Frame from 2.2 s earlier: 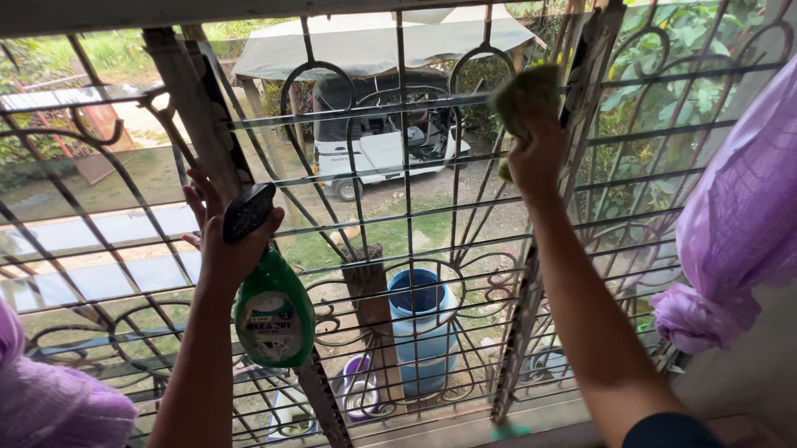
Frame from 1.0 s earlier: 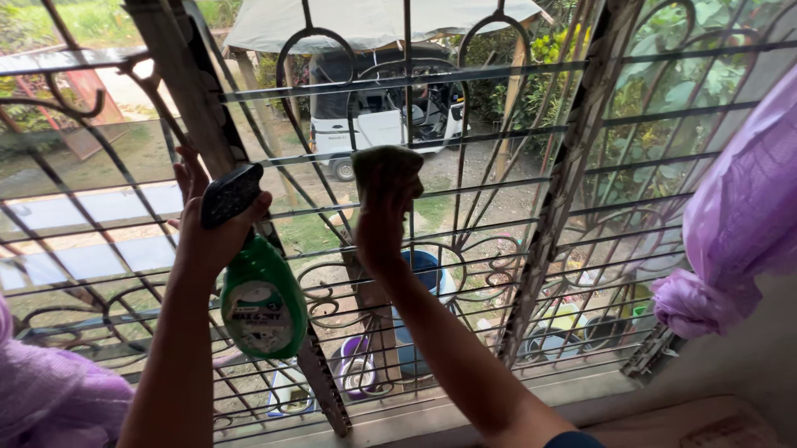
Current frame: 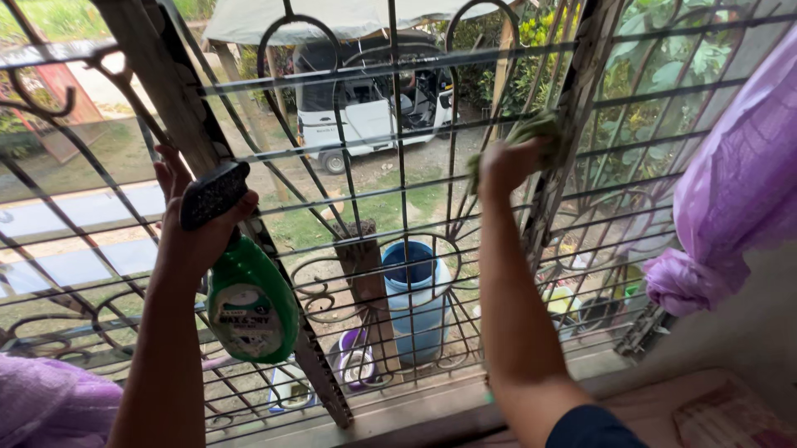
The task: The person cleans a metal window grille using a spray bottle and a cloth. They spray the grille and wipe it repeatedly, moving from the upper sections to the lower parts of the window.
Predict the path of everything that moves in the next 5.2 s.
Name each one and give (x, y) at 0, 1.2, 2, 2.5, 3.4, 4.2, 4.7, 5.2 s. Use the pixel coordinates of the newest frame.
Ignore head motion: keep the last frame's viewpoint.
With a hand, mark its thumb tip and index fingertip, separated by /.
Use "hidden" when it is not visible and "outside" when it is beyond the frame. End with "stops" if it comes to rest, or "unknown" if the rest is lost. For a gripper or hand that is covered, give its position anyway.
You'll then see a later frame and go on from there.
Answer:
green spray bottle with black trigger: (245, 280) (294, 388) (304, 384) (290, 392) (292, 385) (325, 375) (320, 397) (318, 411)
olive green cloth: (529, 143) (316, 170) (303, 177) (437, 157) (455, 132) (350, 115) (467, 188) (288, 231)
left hand: (257, 200)/(241, 185) (299, 313)/(289, 298) (306, 330)/(300, 323) (284, 334)/(273, 317) (286, 325)/(273, 310) (320, 318)/(307, 300) (317, 340)/(304, 321) (315, 358)/(308, 359)
right hand: (506, 146)/(543, 132) (308, 184)/(282, 173) (285, 192)/(269, 175) (426, 175)/(411, 166) (434, 151)/(430, 141) (339, 148)/(334, 135) (463, 212)/(435, 205) (281, 250)/(254, 239)

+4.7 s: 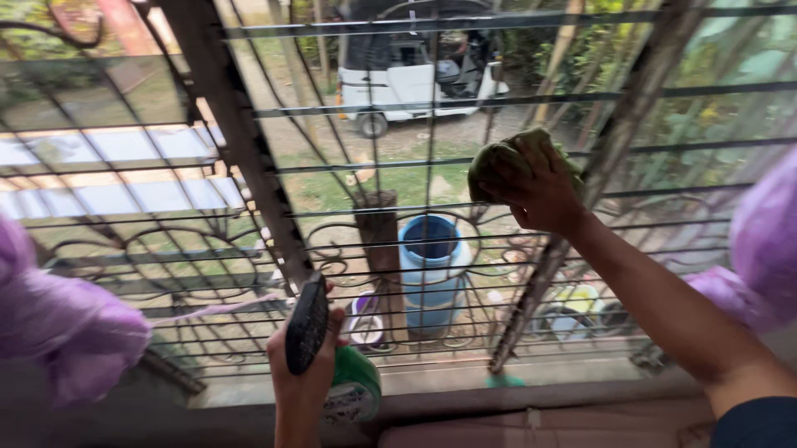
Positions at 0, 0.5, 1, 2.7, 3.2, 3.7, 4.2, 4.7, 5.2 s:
green spray bottle with black trigger: (337, 367) (333, 380) (339, 375) (378, 369) (380, 373) (361, 374) (339, 357) (378, 377) (371, 377)
olive green cloth: (517, 168) (318, 191) (474, 183) (556, 192) (491, 206) (529, 197) (569, 182) (596, 206) (464, 235)
left hand: (339, 310)/(328, 288) (336, 327)/(328, 327) (344, 320)/(330, 298) (384, 321)/(372, 301) (384, 325)/(372, 305) (367, 334)/(349, 313) (363, 343)/(345, 320) (382, 339)/(365, 317) (374, 340)/(358, 321)
right hand: (507, 194)/(478, 183) (310, 210)/(283, 196) (473, 175)/(440, 174) (542, 217)/(544, 193) (470, 218)/(485, 207) (514, 196)/(541, 187) (544, 180)/(573, 172) (576, 207)/(594, 190) (455, 235)/(469, 230)

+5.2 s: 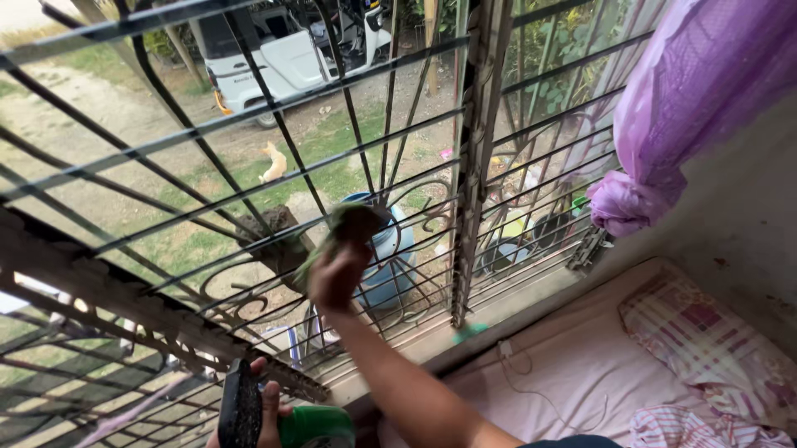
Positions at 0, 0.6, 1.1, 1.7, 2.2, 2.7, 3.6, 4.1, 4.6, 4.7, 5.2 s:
green spray bottle with black trigger: (286, 421) (302, 430) outside outside outside outside outside outside outside outside outside
olive green cloth: (349, 230) (407, 211) (425, 202) (350, 241) (277, 266) (365, 218) (277, 254) (377, 214) (235, 281) (255, 271) (436, 207)
left hand: (277, 381)/(257, 364) (293, 391)/(273, 371) (262, 418)/(241, 401) (232, 438)/(216, 420) outside outside (251, 436)/(235, 418) (267, 430)/(251, 413) outside outside/(234, 442) (277, 435)/(261, 416)
right hand: (339, 234)/(353, 223) (402, 215)/(415, 206) (412, 213)/(423, 202) (335, 258)/(336, 244) (260, 286)/(238, 282) (347, 234)/(343, 226) (269, 277)/(243, 269) (370, 240)/(351, 238) (222, 313)/(197, 304) (246, 302)/(222, 295) (432, 228)/(426, 210)

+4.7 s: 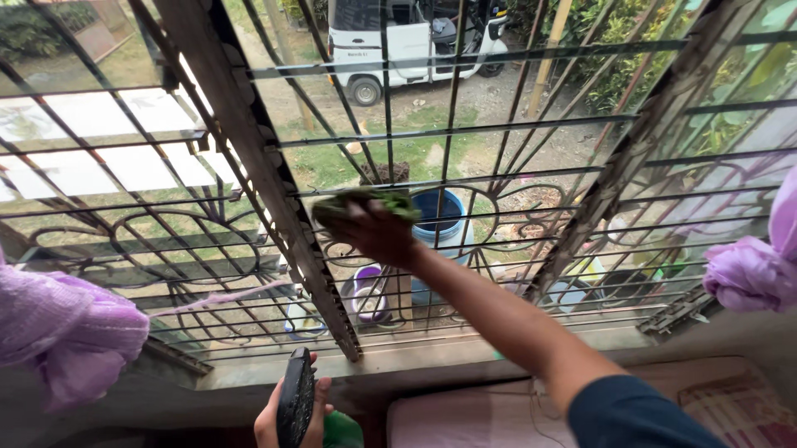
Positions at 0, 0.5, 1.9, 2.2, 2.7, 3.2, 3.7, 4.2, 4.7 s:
green spray bottle with black trigger: (321, 421) (353, 411) (342, 416) (331, 421) (341, 421) (347, 410) (335, 407) (363, 401) (344, 408)
olive green cloth: (364, 209) (567, 203) (483, 238) (449, 241) (482, 229) (548, 218) (489, 236) (474, 242) (532, 232)
left hand: (327, 380)/(309, 358) (357, 367)/(342, 345) (350, 378)/(336, 354) (339, 382)/(324, 360) (347, 381)/(332, 358) (350, 371)/(335, 349) (344, 371)/(330, 351) (369, 365)/(356, 341) (351, 370)/(336, 350)
right hand: (346, 235)/(330, 221) (553, 223)/(555, 202) (480, 226)/(495, 239) (460, 230)/(469, 234) (492, 222)/(493, 230) (560, 205)/(568, 204) (507, 227)/(536, 235) (491, 229)/(517, 233) (538, 225)/(561, 232)

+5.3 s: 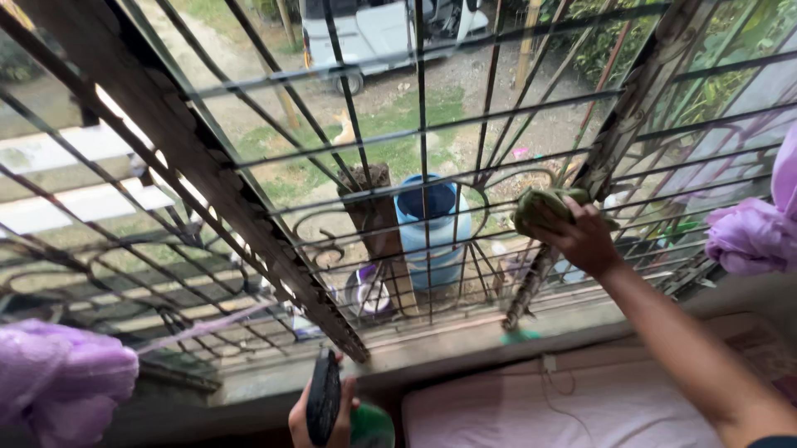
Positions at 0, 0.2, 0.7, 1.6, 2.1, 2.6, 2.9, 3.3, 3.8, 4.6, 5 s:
green spray bottle with black trigger: (349, 416) (353, 418) outside outside outside outside (381, 438) (386, 430) (384, 432) (346, 411) (406, 407)
olive green cloth: (550, 213) (493, 229) (327, 239) (331, 250) (468, 225) (331, 249) (466, 226) (452, 222) (349, 242) (308, 219) (460, 202)
left hand: (353, 379)/(337, 358) (352, 382)/(335, 362) (348, 414)/(327, 398) (354, 446)/(331, 431) (356, 421)/(335, 407) (365, 421)/(343, 405) (375, 402)/(353, 384) (379, 399)/(355, 383) (380, 399)/(357, 384) (366, 398)/(348, 386) (408, 376)/(388, 354)
right hand: (542, 230)/(521, 225) (479, 243)/(462, 233) (314, 256)/(297, 243) (327, 271)/(320, 259) (455, 241)/(430, 242) (320, 275)/(313, 262) (454, 242)/(439, 232) (437, 241)/(428, 232) (338, 263)/(325, 250) (302, 238)/(281, 225) (457, 216)/(440, 209)

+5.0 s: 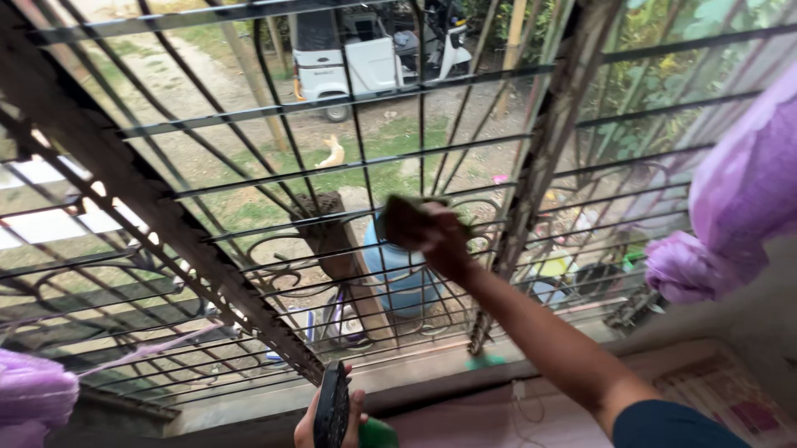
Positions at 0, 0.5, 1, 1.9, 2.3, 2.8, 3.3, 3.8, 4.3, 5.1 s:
green spray bottle with black trigger: (356, 423) (410, 404) (390, 389) (380, 377) (338, 402) (336, 409) (326, 415) (302, 431) (300, 441) (321, 432)
olive green cloth: (417, 221) (556, 262) (548, 259) (494, 332) (416, 292) (486, 280) (459, 276) (374, 291) (466, 267) (486, 261)
glass louvre window slats: (367, 164) (401, 180) (384, 171) (379, 183) stops
left hand: (360, 391)/(342, 369) (421, 360)/(406, 336) (400, 348)/(389, 324) (390, 342)/(381, 319) (346, 372)/(337, 352) (345, 380)/(336, 358) (334, 382)/(325, 362) (312, 395)/(301, 373) (305, 403)/(295, 383) (326, 394)/(317, 372)
right hand: (415, 235)/(398, 227) (565, 278)/(561, 216) (559, 277)/(553, 237) (505, 323)/(506, 323) (433, 286)/(437, 290) (481, 271)/(487, 273) (482, 268)/(499, 272) (395, 285)/(414, 286) (454, 272)/(469, 258) (483, 274)/(469, 257)

